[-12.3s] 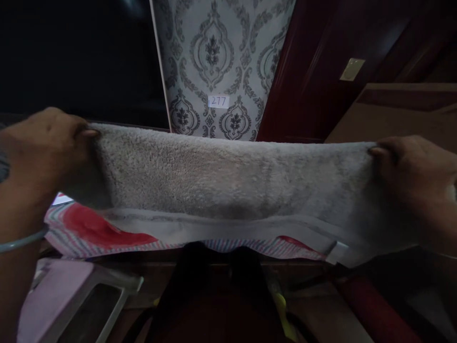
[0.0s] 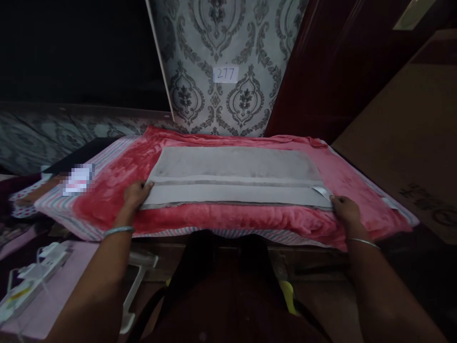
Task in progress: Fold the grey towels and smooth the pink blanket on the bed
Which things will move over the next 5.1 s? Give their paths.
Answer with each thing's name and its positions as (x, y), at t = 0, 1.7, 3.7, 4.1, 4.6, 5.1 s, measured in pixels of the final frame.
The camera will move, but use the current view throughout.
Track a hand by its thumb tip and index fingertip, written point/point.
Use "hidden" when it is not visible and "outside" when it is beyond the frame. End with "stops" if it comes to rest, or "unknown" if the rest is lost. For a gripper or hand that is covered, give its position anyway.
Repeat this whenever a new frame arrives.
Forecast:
grey towel: (236, 176) (250, 171) (236, 176) stops
right hand: (330, 197)/(328, 199) (335, 196)/(335, 200) (312, 187)/(312, 184) (240, 200)/(237, 189) (242, 205)/(239, 192) (243, 205)/(239, 192)

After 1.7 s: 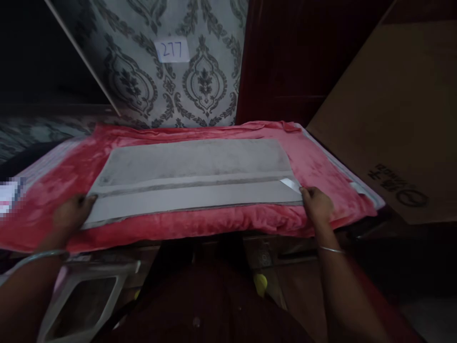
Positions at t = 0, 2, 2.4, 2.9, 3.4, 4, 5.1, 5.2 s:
grey towel: (199, 175) (197, 178) (175, 187) (175, 187) (175, 187) (175, 188) (178, 188) (178, 188)
right hand: (303, 188)/(305, 191) (277, 182)/(279, 178) (199, 206)/(198, 192) (203, 210)/(200, 196) stops

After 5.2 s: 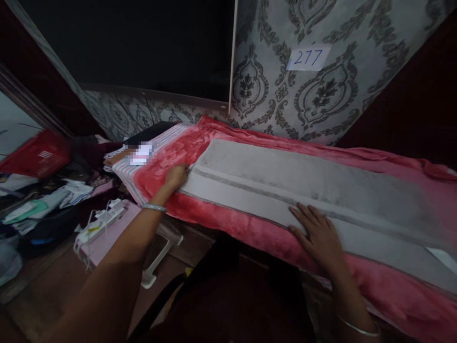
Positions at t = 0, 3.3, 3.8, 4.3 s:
grey towel: (296, 193) (262, 176) stops
right hand: (291, 225)/(289, 207) outside outside outside

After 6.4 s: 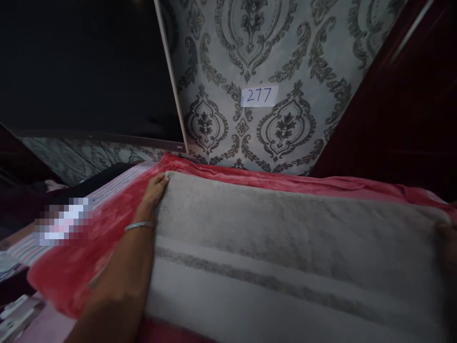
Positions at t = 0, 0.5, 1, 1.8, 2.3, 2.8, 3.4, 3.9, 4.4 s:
grey towel: (278, 257) (274, 260) (268, 262) (267, 266) (267, 266) (269, 273) (271, 282) (268, 276) (257, 241)
left hand: (174, 178)/(172, 180) (176, 183)/(174, 183) (172, 180)/(170, 178) (197, 189)/(199, 183) (191, 223)/(193, 206) (146, 230)/(151, 224) (149, 233)/(145, 230) (148, 230)/(144, 228) (225, 239)/(229, 216)

